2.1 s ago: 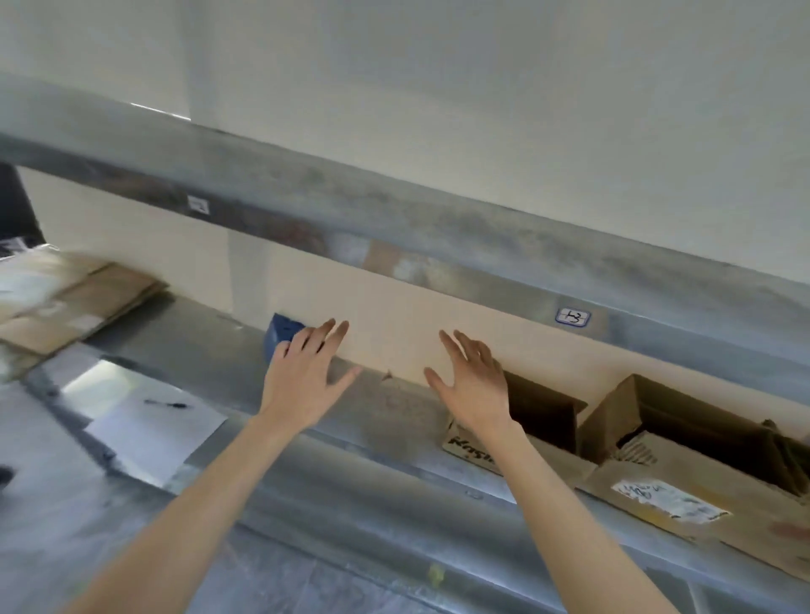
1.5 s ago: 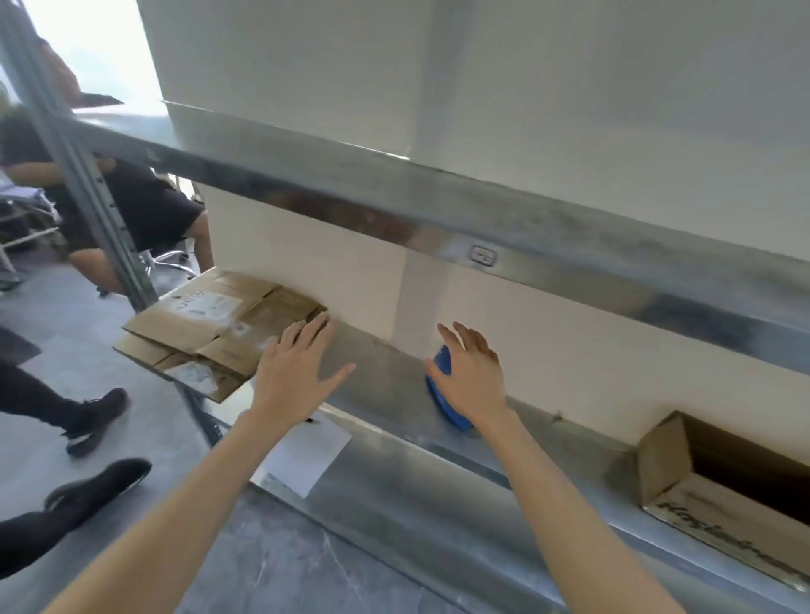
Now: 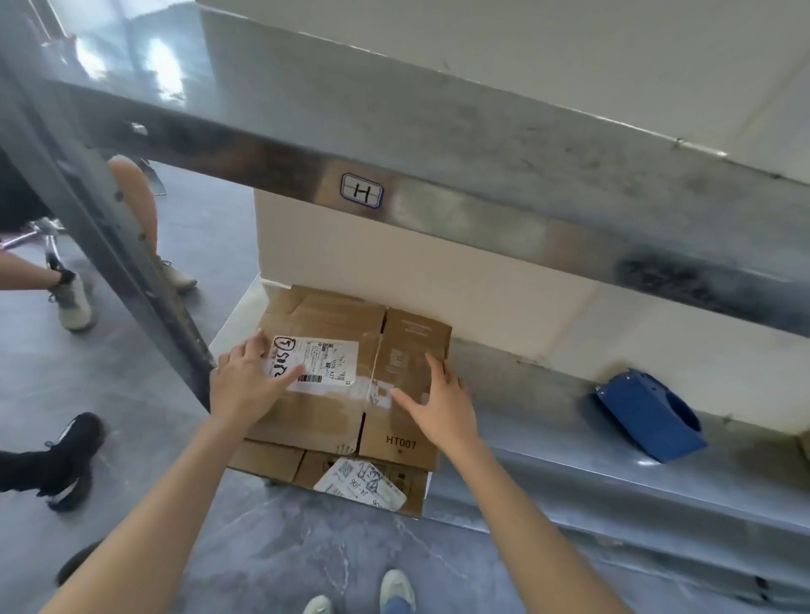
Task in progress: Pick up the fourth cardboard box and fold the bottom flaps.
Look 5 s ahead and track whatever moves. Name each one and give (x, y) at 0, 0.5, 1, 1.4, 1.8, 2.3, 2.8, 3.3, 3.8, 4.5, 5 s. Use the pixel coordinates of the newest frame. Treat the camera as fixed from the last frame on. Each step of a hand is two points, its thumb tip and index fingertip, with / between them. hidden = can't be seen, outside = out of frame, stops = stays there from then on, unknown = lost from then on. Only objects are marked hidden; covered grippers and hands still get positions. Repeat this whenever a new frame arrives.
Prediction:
small brown cardboard box with white label: (344, 377) (363, 362) (524, 363) (593, 391) (602, 397) (629, 403) (637, 410) (636, 411) (641, 416) (652, 421) (622, 410)
left hand: (302, 364)/(254, 332) (327, 349)/(267, 304) (491, 384)/(418, 309) (562, 429)/(505, 378) (565, 420)/(515, 365) (611, 431)/(561, 361) (594, 425)/(580, 383) (593, 445)/(590, 411) (595, 426)/(595, 405) (623, 410)/(594, 360) (579, 380)/(587, 300)
right hand: (391, 386)/(429, 351) (410, 358)/(459, 330) (569, 414)/(635, 324) (647, 452)/(699, 361) (665, 455)/(703, 370) (662, 439)/(707, 369) (679, 431)/(708, 378) (689, 443)/(687, 376) (714, 442)/(684, 380) (749, 386)/(690, 350) (679, 401)/(732, 331)

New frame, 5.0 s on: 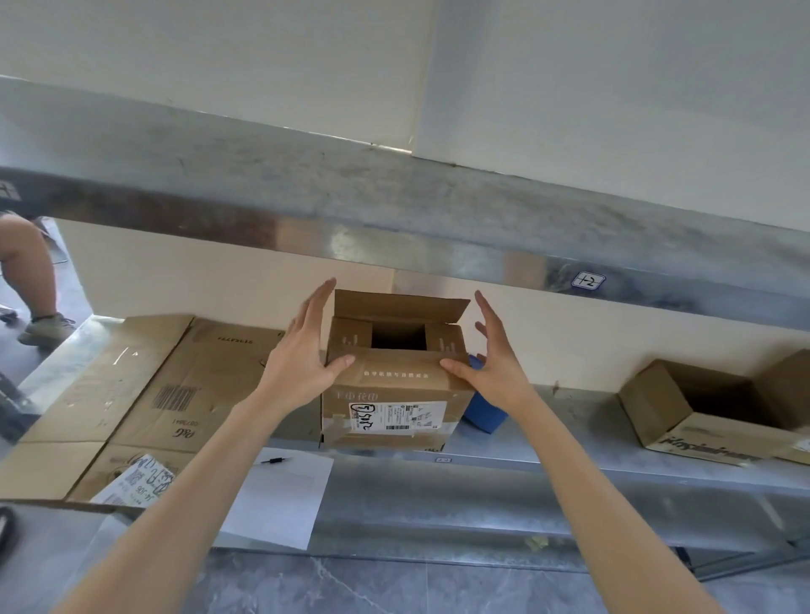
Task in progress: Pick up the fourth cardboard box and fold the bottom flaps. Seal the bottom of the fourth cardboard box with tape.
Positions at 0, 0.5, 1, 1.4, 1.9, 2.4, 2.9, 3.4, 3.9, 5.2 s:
small brown cardboard box with white label: (395, 377) (361, 375) (366, 382) (365, 390) (368, 387) (378, 383) (384, 383) (386, 384) (376, 391) (372, 390)
blue tape dispenser: (485, 405) (485, 405) (485, 405) (485, 405) (485, 405) (472, 385) (478, 388) (481, 377) (399, 339) (387, 348)
left hand: (353, 356)/(333, 281) (315, 352)/(319, 328) (319, 366)/(321, 343) (333, 377)/(333, 357) (342, 374)/(343, 355) (344, 384)/(339, 359) (342, 384)/(334, 361) (330, 383)/(331, 351) (333, 383)/(329, 350) (288, 344)/(295, 327)
right hand: (441, 361)/(476, 296) (406, 359)/(410, 328) (408, 363)/(412, 334) (418, 378)/(414, 364) (394, 373)/(393, 351) (476, 364)/(478, 353) (465, 392)/(474, 361) (477, 391)/(484, 342) (401, 360)/(392, 304) (389, 364)/(371, 325)

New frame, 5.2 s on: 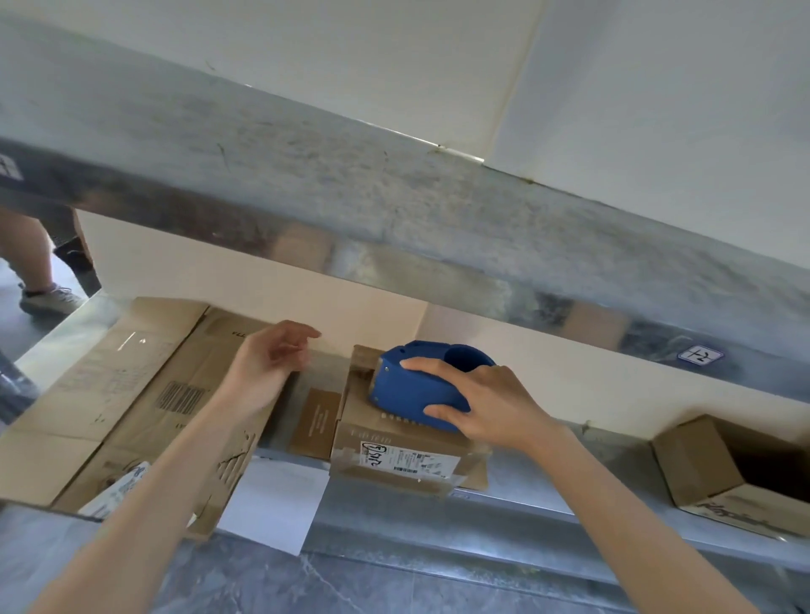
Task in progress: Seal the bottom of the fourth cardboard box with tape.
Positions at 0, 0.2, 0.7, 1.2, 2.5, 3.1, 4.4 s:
small brown cardboard box with white label: (402, 428) (402, 428) (408, 427) (406, 427) (413, 429) (410, 430) (434, 431)
blue tape dispenser: (428, 384) (432, 385) (432, 388) (449, 395) (457, 396) (455, 397) (493, 401)
left hand: (312, 358)/(322, 341) (335, 381)/(333, 342) (349, 394)/(348, 342) (353, 397)/(348, 354) (334, 383)/(336, 361) (335, 388)/(336, 378) (410, 440)/(394, 361)
right hand: (424, 398)/(410, 353) (430, 398)/(416, 350) (430, 400)/(414, 350) (440, 400)/(424, 348) (428, 392)/(414, 360) (430, 393)/(415, 360) (462, 398)/(444, 363)

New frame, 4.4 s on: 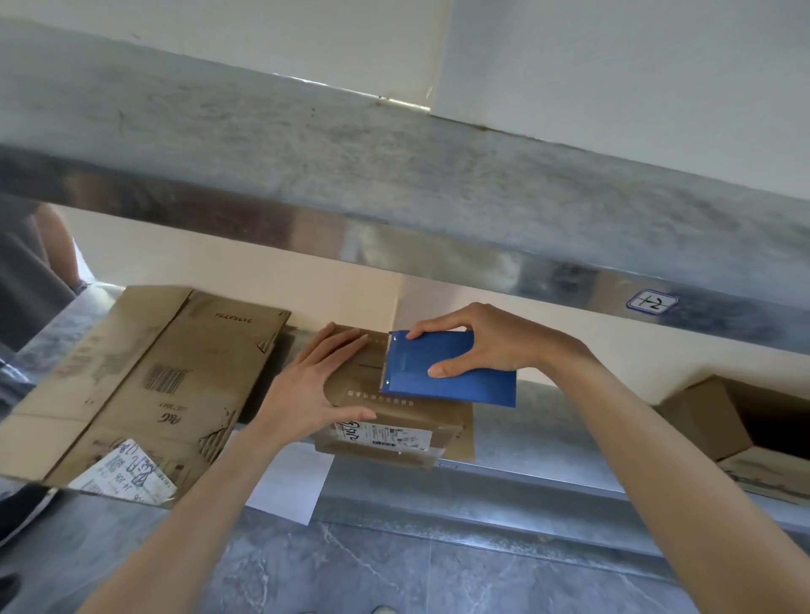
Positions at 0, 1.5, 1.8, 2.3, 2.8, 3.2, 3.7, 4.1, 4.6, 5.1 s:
small brown cardboard box with white label: (390, 400) (400, 400) (392, 403) (389, 397) (393, 391) (392, 393) (383, 391) stops
blue tape dispenser: (448, 367) (505, 383) (502, 385) (503, 398) (506, 397) (509, 399) (519, 401) stops
left hand: (378, 411)/(365, 333) (375, 411)/(366, 336) (376, 412)/(367, 336) (375, 412)/(364, 336) (376, 412)/(364, 338) (375, 410)/(364, 337) (375, 412)/(363, 338) (369, 410)/(373, 351) (377, 410)/(357, 330) (378, 413)/(357, 329)
right hand: (424, 367)/(405, 332) (475, 383)/(463, 354) (471, 388)/(461, 355) (493, 391)/(503, 347) (494, 396)/(517, 365) (507, 383)/(525, 355) (401, 372)/(395, 338) (399, 391)/(383, 358) (404, 374)/(409, 332) (425, 362)/(430, 332)

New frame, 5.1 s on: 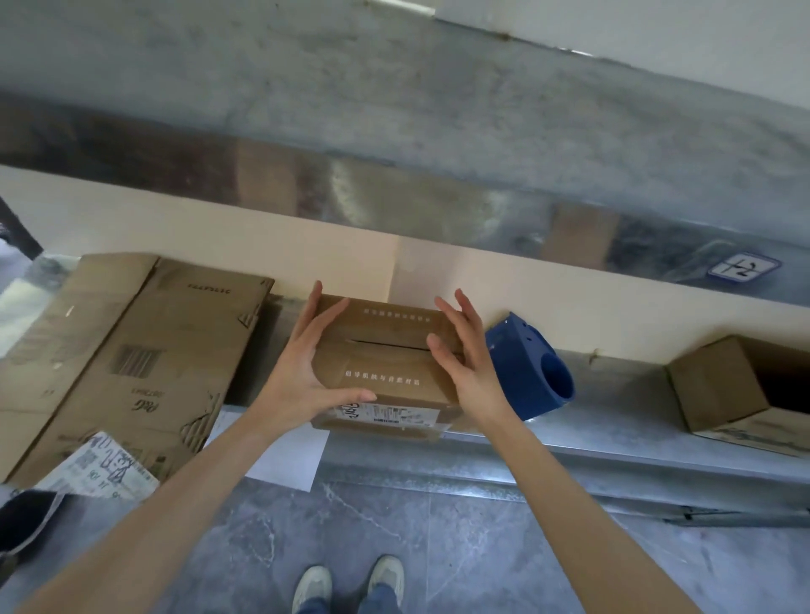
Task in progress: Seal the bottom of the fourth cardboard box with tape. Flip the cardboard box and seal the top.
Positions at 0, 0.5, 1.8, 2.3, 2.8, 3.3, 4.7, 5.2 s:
small brown cardboard box with white label: (385, 368) (388, 366) (376, 368) (378, 351) (392, 348) (408, 350) (441, 366) (436, 367)
left hand: (379, 394)/(350, 300) (379, 397)/(374, 325) (362, 383)/(335, 277) (364, 359)/(348, 264) (366, 341)/(354, 286) (447, 341)/(381, 315) (480, 377)/(438, 335) (455, 383)/(430, 343)
right hand: (430, 334)/(434, 300) (389, 395)/(382, 330) (414, 343)/(439, 300) (418, 329)/(448, 293) (433, 319)/(442, 287) (450, 330)/(443, 298) (516, 382)/(517, 333) (526, 379)/(510, 318)

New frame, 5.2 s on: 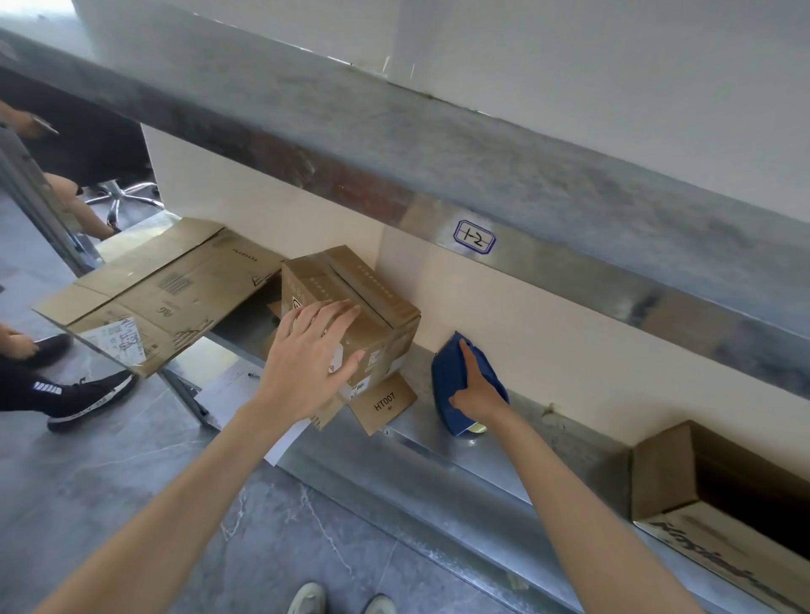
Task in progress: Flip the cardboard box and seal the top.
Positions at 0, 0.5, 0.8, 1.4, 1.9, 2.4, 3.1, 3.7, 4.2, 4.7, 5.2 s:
small brown cardboard box with white label: (348, 329) (348, 330) (345, 327) (342, 324) (342, 324) (342, 324) (342, 324) (331, 322) stops
blue tape dispenser: (464, 384) (477, 374) (475, 371) (439, 369) (452, 379) (456, 379) (444, 369) (431, 364) (415, 365) stops
left hand: (360, 348)/(354, 313) (376, 345)/(373, 317) (398, 339)/(404, 309) (366, 340)/(400, 328) (344, 345)/(356, 327) (340, 342)/(353, 317) (360, 345)/(366, 323) (353, 350)/(356, 331) (349, 369)/(344, 346) (345, 375)/(339, 346) (360, 375)/(362, 336)
right hand: (461, 399)/(464, 341) (464, 371)/(482, 325) (465, 387)/(472, 329) (433, 393)/(427, 329) (453, 391)/(442, 332) (455, 392)/(440, 334) (444, 386)/(420, 349) (426, 378)/(407, 338) (414, 380)/(392, 343) (415, 382)/(390, 342) (407, 386)/(382, 338)

